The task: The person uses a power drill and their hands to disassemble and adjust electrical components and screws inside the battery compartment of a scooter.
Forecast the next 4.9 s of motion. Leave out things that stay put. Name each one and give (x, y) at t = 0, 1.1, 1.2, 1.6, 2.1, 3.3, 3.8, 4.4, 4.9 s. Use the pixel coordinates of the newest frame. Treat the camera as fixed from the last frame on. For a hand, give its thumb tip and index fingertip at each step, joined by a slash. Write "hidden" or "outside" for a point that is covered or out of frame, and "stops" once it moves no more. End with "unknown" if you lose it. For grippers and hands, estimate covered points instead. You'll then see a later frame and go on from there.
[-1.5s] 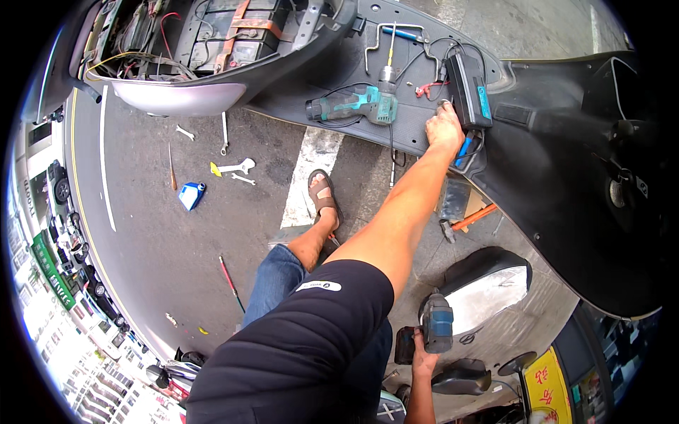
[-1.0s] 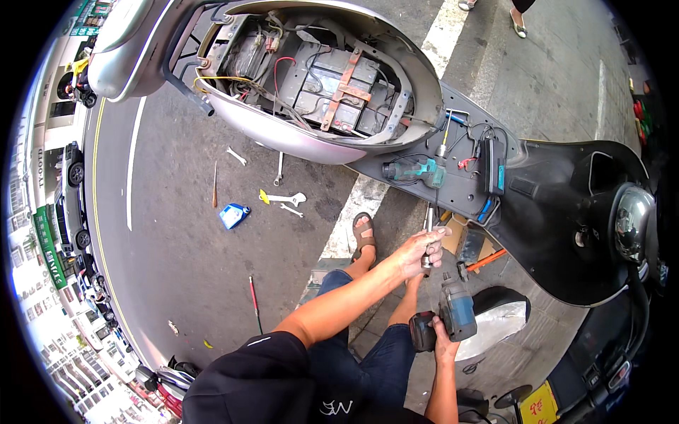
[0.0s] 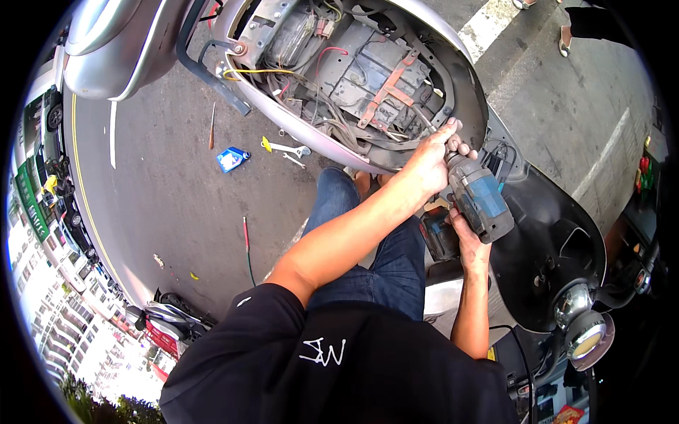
blue and black cordless impact driver: (475, 201) (394, 175) (393, 176) (383, 179) (381, 179) (382, 176) (385, 174) (391, 174) (466, 113)
long chrome socket extension: (426, 123) (367, 125) (369, 126) (368, 131) (368, 129) (371, 123) (371, 121) (369, 134) (421, 72)
left hand: (452, 118)/(458, 126) (380, 136)/(392, 145) (382, 134)/(391, 144) (371, 111)/(368, 120) (363, 117)/(363, 120) (365, 119)/(364, 121) (365, 120)/(364, 122) (374, 137)/(362, 135) (422, 70)/(421, 75)
right hand: (454, 210)/(459, 202) (404, 189)/(408, 161) (407, 194)/(410, 162) (399, 200)/(401, 158) (399, 196)/(399, 158) (405, 186)/(398, 153) (408, 175)/(399, 149) (411, 169)/(401, 149) (455, 134)/(462, 115)

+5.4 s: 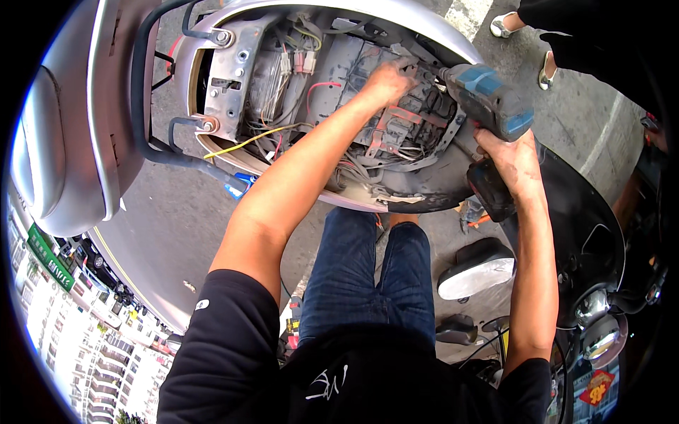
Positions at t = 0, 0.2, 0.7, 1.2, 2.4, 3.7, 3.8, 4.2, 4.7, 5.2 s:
blue and black cordless impact driver: (494, 109) (504, 109) (506, 103) (507, 101) (498, 98) (470, 65) (491, 70) (550, 209) (505, 175) (500, 165)
long chrome socket extension: (424, 68) (428, 68) (433, 69) (433, 68) (428, 71) hidden hidden (530, 150) (494, 129) (495, 133)
left hand: (413, 79)/(414, 55) (409, 75)/(405, 46) (416, 75)/(411, 46) (417, 74)/(414, 50) (417, 75)/(413, 49) (420, 66)/(413, 58) (429, 68)/(425, 53) (497, 138)/(506, 109) (313, 160)/(309, 152) (318, 159)/(314, 151)
right hand: (480, 130)/(483, 118) (486, 130)/(484, 116) (488, 130)/(487, 115) (485, 127)/(487, 114) (480, 120)/(482, 106) (482, 113)/(489, 87) (499, 118)/(502, 104) (551, 222)/(541, 197) (504, 172)/(498, 164) (495, 163)/(490, 164)

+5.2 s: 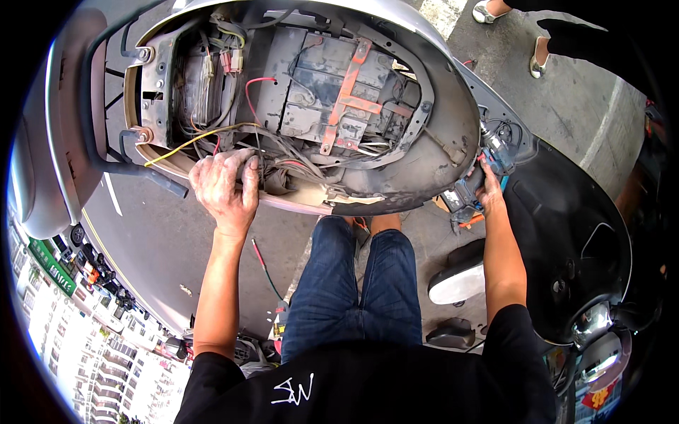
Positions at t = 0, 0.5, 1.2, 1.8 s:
blue and black cordless impact driver: (489, 161) (484, 163) (471, 155) (471, 155)
long chrome socket extension: (481, 125) (469, 115) (473, 120) (473, 120)
left hand: (253, 161)/(248, 153) (279, 167)/(273, 150) (347, 131)/(344, 96) (205, 200)/(213, 198)
right hand: (483, 158)/(477, 160) (472, 164)/(482, 177) (465, 218)/(467, 219) (524, 226)/(520, 216)

